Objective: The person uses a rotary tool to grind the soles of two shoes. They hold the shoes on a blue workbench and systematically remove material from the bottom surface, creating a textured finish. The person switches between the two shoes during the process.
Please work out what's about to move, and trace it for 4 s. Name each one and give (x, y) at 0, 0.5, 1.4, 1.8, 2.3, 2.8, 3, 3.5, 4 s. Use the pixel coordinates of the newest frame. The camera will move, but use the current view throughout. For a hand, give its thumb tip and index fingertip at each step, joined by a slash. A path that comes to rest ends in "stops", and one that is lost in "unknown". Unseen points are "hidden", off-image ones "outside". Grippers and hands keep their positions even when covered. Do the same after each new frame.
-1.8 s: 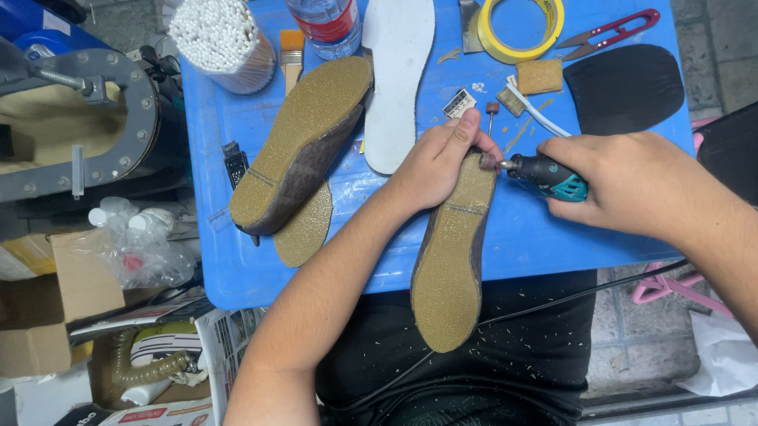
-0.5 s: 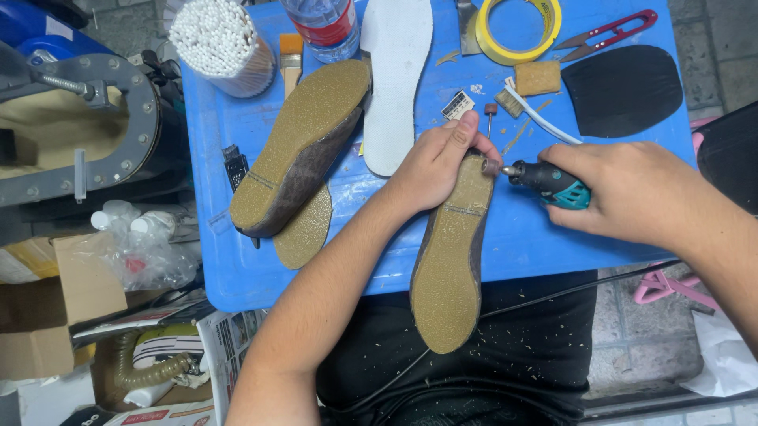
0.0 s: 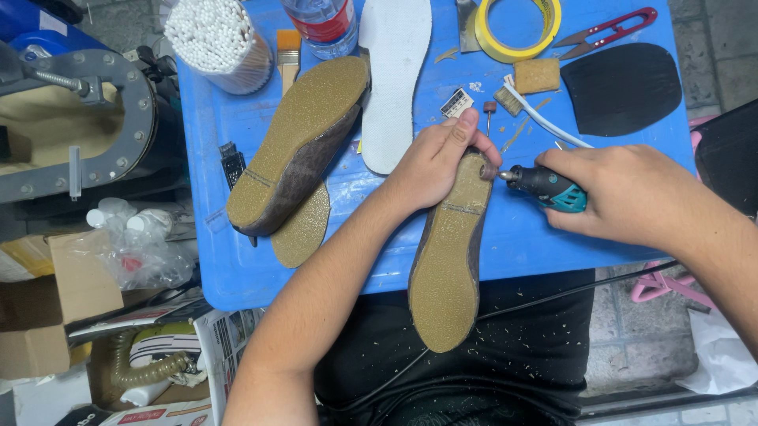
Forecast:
black and teal rotary tool: (552, 188) (554, 197) (549, 219) (545, 207) (541, 214) (552, 200) (551, 199) (548, 221) (549, 178)
right hand: (545, 217)/(541, 173) (546, 226)/(540, 179) (544, 239)/(534, 193) (543, 231)/(537, 191) (544, 232)/(532, 194) (545, 226)/(543, 180) (540, 226)/(538, 178) (544, 246)/(534, 200) (540, 205)/(543, 163)

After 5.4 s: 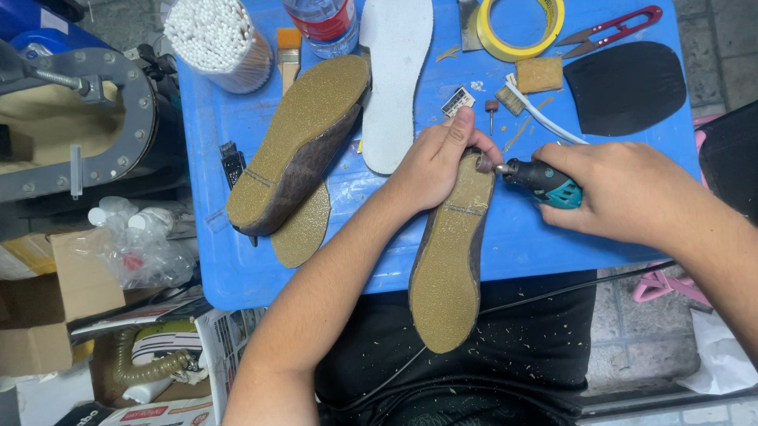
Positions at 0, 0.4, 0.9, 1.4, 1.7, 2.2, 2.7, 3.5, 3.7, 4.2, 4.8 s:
black and teal rotary tool: (548, 183) (555, 178) (554, 181) (557, 186) (555, 185) (555, 215) (548, 210) (550, 179) (549, 188) (546, 201) (538, 217)
right hand: (539, 214)/(536, 170) (546, 210)/(541, 161) (546, 212)/(543, 167) (549, 218)/(544, 171) (547, 216)/(544, 171) (550, 238)/(538, 192) (540, 236)/(534, 192) (541, 210)/(544, 165) (536, 215)/(537, 170) (536, 229)/(532, 183) (532, 239)/(525, 199)

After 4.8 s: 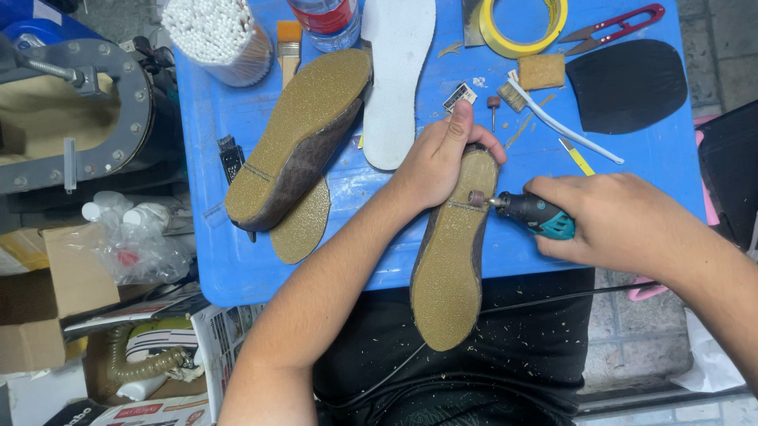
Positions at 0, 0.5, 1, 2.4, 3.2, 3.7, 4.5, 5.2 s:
black and teal rotary tool: (541, 215) (549, 194) (548, 204) (546, 201) (540, 214) (550, 180) stops
left hand: (463, 104)/(499, 163) (463, 103)/(499, 162) (462, 103)/(500, 162) (456, 111)/(499, 161) (456, 113)/(497, 163) (460, 111)/(498, 162) (457, 113)/(499, 160) (454, 116)/(499, 158)
right hand: (535, 238)/(528, 197) (538, 222)/(537, 182) (544, 231)/(539, 193) (538, 230)/(534, 188) (536, 240)/(529, 197) (538, 211)/(541, 165) stops

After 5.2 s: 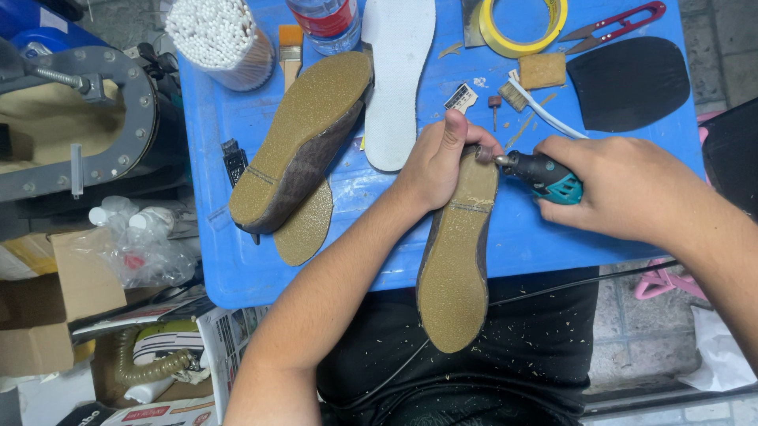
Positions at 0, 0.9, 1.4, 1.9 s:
brown shoe with tan sole: (458, 248) (455, 244) (417, 172) (433, 165)
black and teal rotary tool: (548, 178) (618, 171) (650, 164) (620, 180)
left hand: (452, 117)/(498, 158) (484, 252)/(424, 194) (434, 190)/(492, 179) (468, 178)/(380, 135)
right hand: (536, 209)/(539, 164) (586, 206)/(604, 150) (611, 195)/(637, 141) (593, 212)/(608, 159)

